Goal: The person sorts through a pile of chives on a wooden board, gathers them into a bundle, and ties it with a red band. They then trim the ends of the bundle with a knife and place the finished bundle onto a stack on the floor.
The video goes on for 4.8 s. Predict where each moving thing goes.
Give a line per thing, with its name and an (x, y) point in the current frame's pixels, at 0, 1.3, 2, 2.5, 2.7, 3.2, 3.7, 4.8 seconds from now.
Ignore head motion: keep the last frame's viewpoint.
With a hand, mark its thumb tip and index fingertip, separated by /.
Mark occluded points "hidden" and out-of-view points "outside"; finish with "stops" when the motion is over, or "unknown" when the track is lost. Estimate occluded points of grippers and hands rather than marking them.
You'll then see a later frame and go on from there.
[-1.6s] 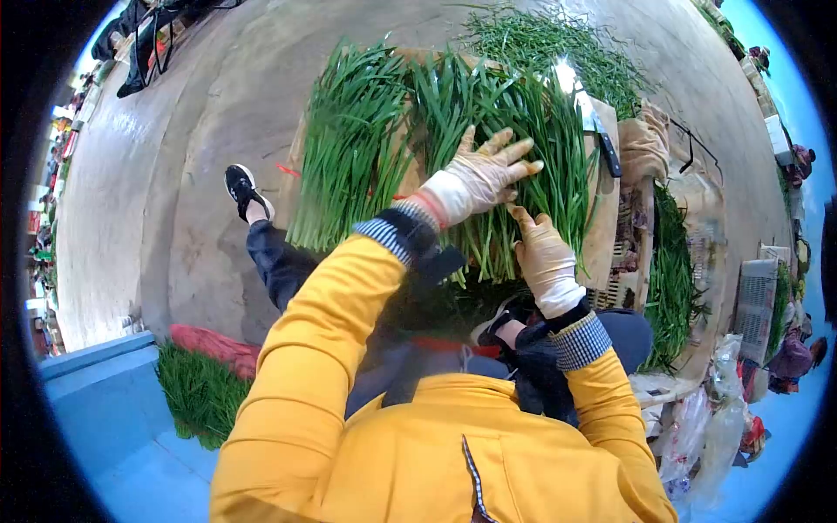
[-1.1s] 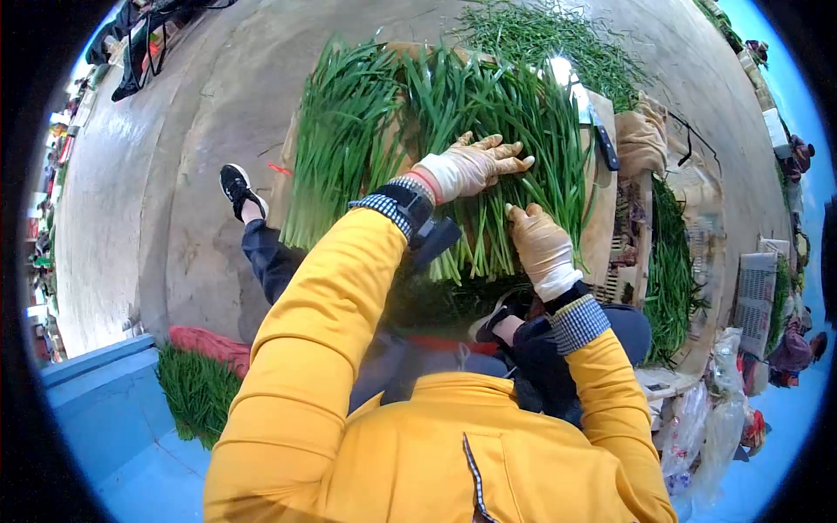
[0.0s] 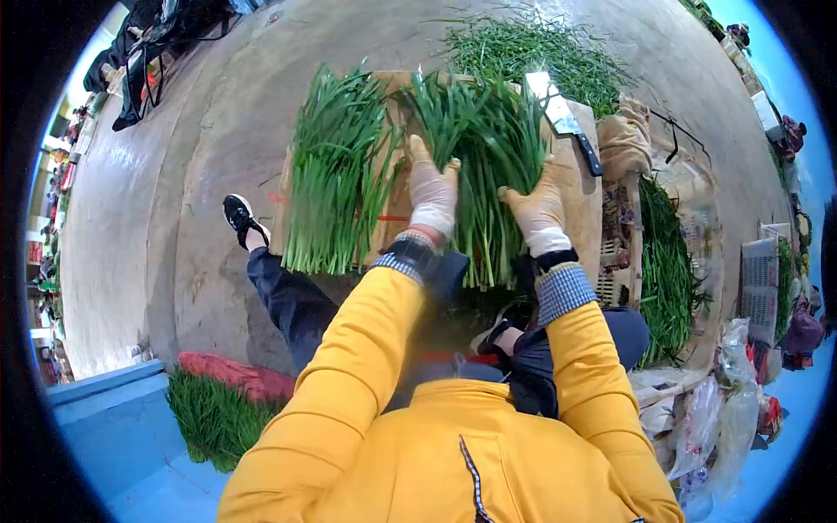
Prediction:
bunch of green chives: (487, 177) (480, 178) (480, 178) (480, 178) (480, 178) (480, 178) (479, 172) (476, 34)
left hand: (456, 159)/(410, 132) (450, 185)/(399, 137) (524, 227)/(523, 217) (504, 236)/(496, 246) (489, 219)/(486, 234) (465, 214)/(416, 207) (485, 157)/(461, 156) (517, 72)/(499, 22)
right hand: (502, 190)/(553, 155) (522, 148)/(516, 147) (549, 149)/(538, 146) (539, 127)/(537, 128) (559, 81)/(556, 67) (583, 189)/(595, 174) (485, 177)/(475, 185) (500, 105)/(475, 92)

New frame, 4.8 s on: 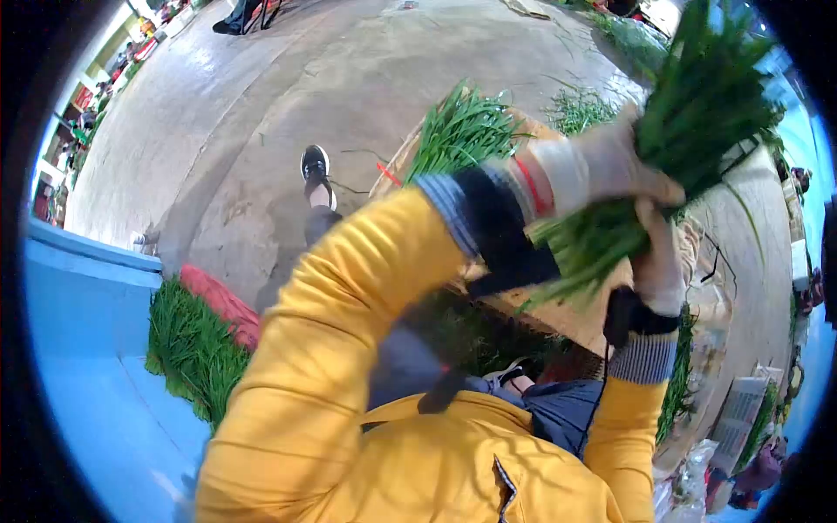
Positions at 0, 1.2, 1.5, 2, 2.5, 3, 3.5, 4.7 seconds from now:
bunch of green chives: (664, 154) (459, 165) (462, 170) (470, 183) (463, 172) stops
left hand: (666, 186)/(662, 141) (432, 305)/(479, 239) (432, 302)/(474, 241) (460, 194)/(485, 158) (487, 259)/(482, 244) (483, 249)/(519, 221) (473, 222)/(510, 186) (405, 179)/(402, 163)
right hand: (648, 201)/(629, 182) (480, 177)/(501, 175) (493, 178)/(504, 200) (522, 163)/(500, 186) (515, 181)/(519, 187) (510, 250)/(513, 242) (503, 215)/(494, 210) (475, 223)/(481, 207)

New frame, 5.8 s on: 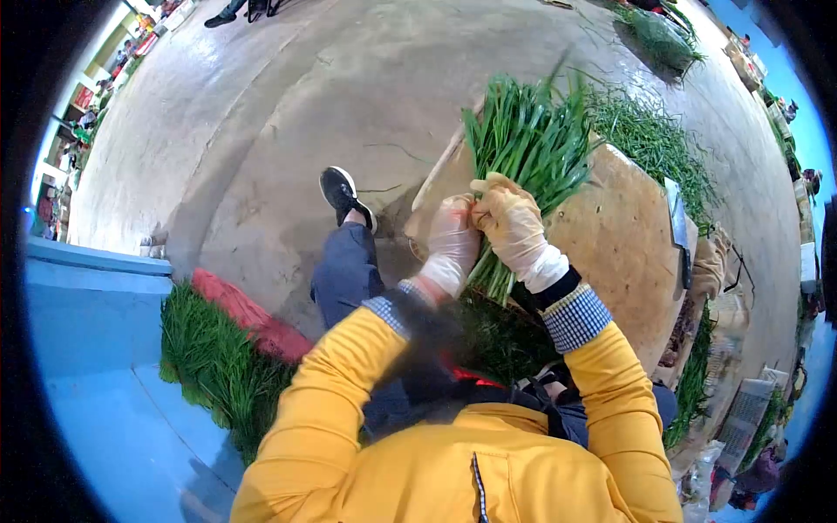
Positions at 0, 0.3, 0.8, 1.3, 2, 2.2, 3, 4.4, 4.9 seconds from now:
bunch of green chives: (521, 170) (522, 174) (521, 172) (521, 173) (529, 175) (540, 177) (522, 193) (636, 149) (543, 205)
red tie band: (471, 203) (479, 204) (475, 205) (476, 205) (509, 227) (510, 230) (511, 238) (631, 332) (560, 252)
left hand: (473, 202)/(479, 200) (482, 204)/(483, 202) (474, 202)/(473, 200) (480, 200)/(479, 198) (500, 192)/(491, 195) (557, 236)/(553, 229) (516, 171)/(494, 183) (656, 135)/(672, 131) (563, 116)/(536, 108)
right hand: (479, 212)/(479, 207) (490, 211)/(494, 197) (489, 211)/(491, 198) (489, 210)/(490, 195) (503, 233)/(520, 186) (505, 231)/(524, 186) (570, 202)/(551, 215) (697, 162)/(672, 126) (635, 152)/(621, 170)

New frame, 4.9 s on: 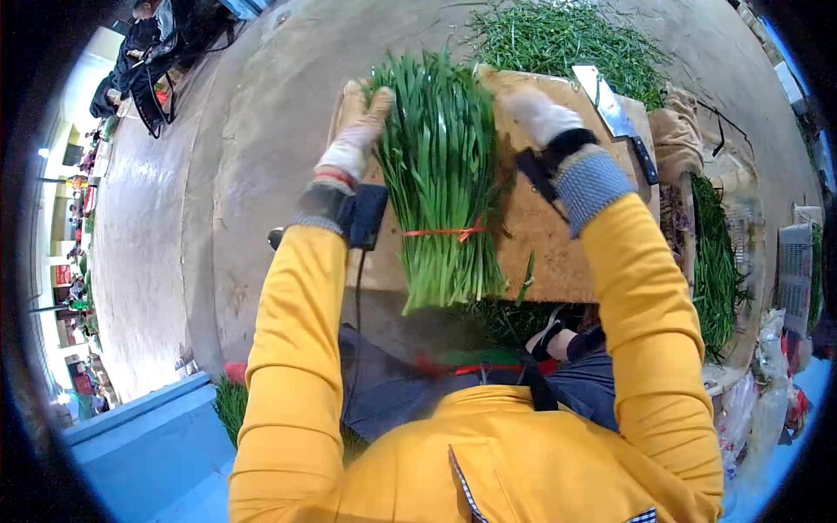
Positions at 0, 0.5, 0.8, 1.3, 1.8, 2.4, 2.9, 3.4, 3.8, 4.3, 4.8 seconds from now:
red tie band: (451, 233) (451, 233) (451, 233) (451, 233) (451, 233) (443, 230) (452, 228) (454, 229) (453, 229) (464, 231) (499, 206)
left hand: (388, 90)/(376, 91) (433, 250)/(414, 232) (468, 254)/(388, 212) (450, 248)/(391, 215) (452, 247)/(390, 214) (345, 238)/(346, 221) (415, 327)/(418, 267) (428, 321)/(429, 266) (433, 318)/(430, 269) (438, 324)/(422, 219) (499, 248)/(507, 231)
right hand: (481, 74)/(495, 96) (486, 272)/(498, 261) (485, 249)/(496, 245) (489, 269)/(490, 273) (511, 234)/(520, 238) (468, 233)/(468, 217) (482, 209)/(473, 212) (482, 206)/(475, 210) (482, 208)/(476, 211) (489, 226)/(480, 224) (485, 223)/(481, 213)

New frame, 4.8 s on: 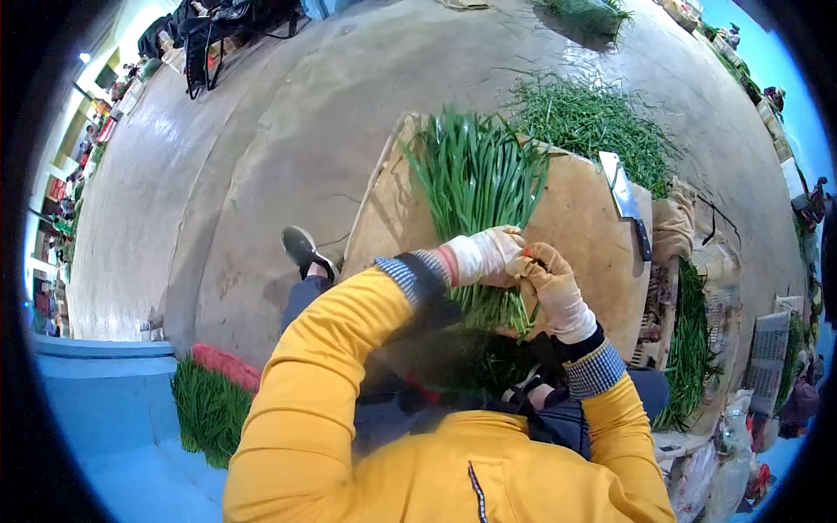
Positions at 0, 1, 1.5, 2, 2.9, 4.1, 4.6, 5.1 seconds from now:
bunch of green chives: (481, 209) (457, 211) (429, 214) (428, 215) (418, 212) (454, 230) (499, 224) (523, 242)
red tie band: (526, 252) hidden hidden (482, 261) (474, 275) (515, 252) (540, 199) (543, 208)
cleaver with black handle: (624, 197) (624, 197) (624, 197) (624, 197) (624, 197) (619, 195) (629, 185) (635, 251)
left hand: (518, 288)/(526, 275) (507, 288)/(543, 245) (464, 301)/(486, 246) (470, 279)/(480, 264) (453, 284)/(465, 273) (440, 295)/(496, 279) (527, 268)/(565, 201) (599, 281)/(608, 192)
right hand: (518, 261)/(516, 253) (461, 298)/(454, 285) (459, 292)/(445, 285) (505, 231)/(506, 236) (482, 136)/(486, 135) (633, 230)/(640, 216) (639, 227)/(643, 207) (636, 297)/(652, 271)

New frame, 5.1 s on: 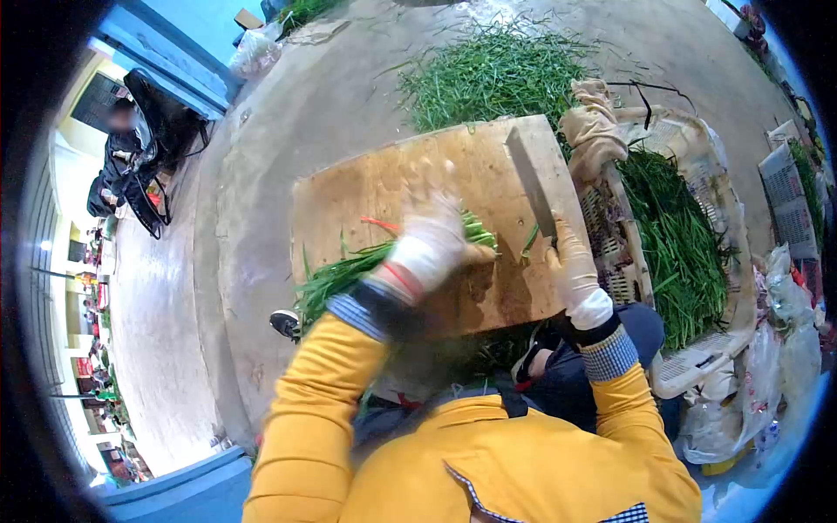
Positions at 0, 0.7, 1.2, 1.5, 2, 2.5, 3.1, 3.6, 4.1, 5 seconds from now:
bunch of green chives: (379, 265) (384, 243) (366, 262) (364, 264) (364, 261) (366, 260) (361, 274) (359, 280) (365, 283) (369, 241)
red tie band: (382, 226) hidden hidden hidden hidden hidden (357, 241) (361, 240) (363, 243) (410, 215)
cleaver with black handle: (534, 194) (518, 190) (466, 233) (469, 237) (469, 230) (465, 224) (474, 242) (438, 194) (473, 179) (458, 193)
beige cloth: (592, 132) (592, 132) (592, 132) (592, 132) (592, 132) (592, 132) (592, 132) (592, 132) (592, 132) (463, 279)
left hand: (488, 255)/(447, 165) (443, 222)/(409, 183) (457, 239)/(429, 201) (458, 241)/(429, 208) (458, 240)/(434, 210) (449, 237)/(435, 214) (440, 270)/(437, 232) (412, 332)/(416, 240) (399, 275)/(414, 243) (412, 265)/(436, 242)
right hand: (554, 244)/(556, 208) (543, 250)/(543, 207) (485, 278)/(491, 256) (488, 266)/(482, 266) (497, 280)/(501, 267) (491, 265)/(497, 256) (503, 272)/(503, 269) (472, 211)/(469, 200) (499, 177)/(516, 185) (464, 267)/(463, 254)

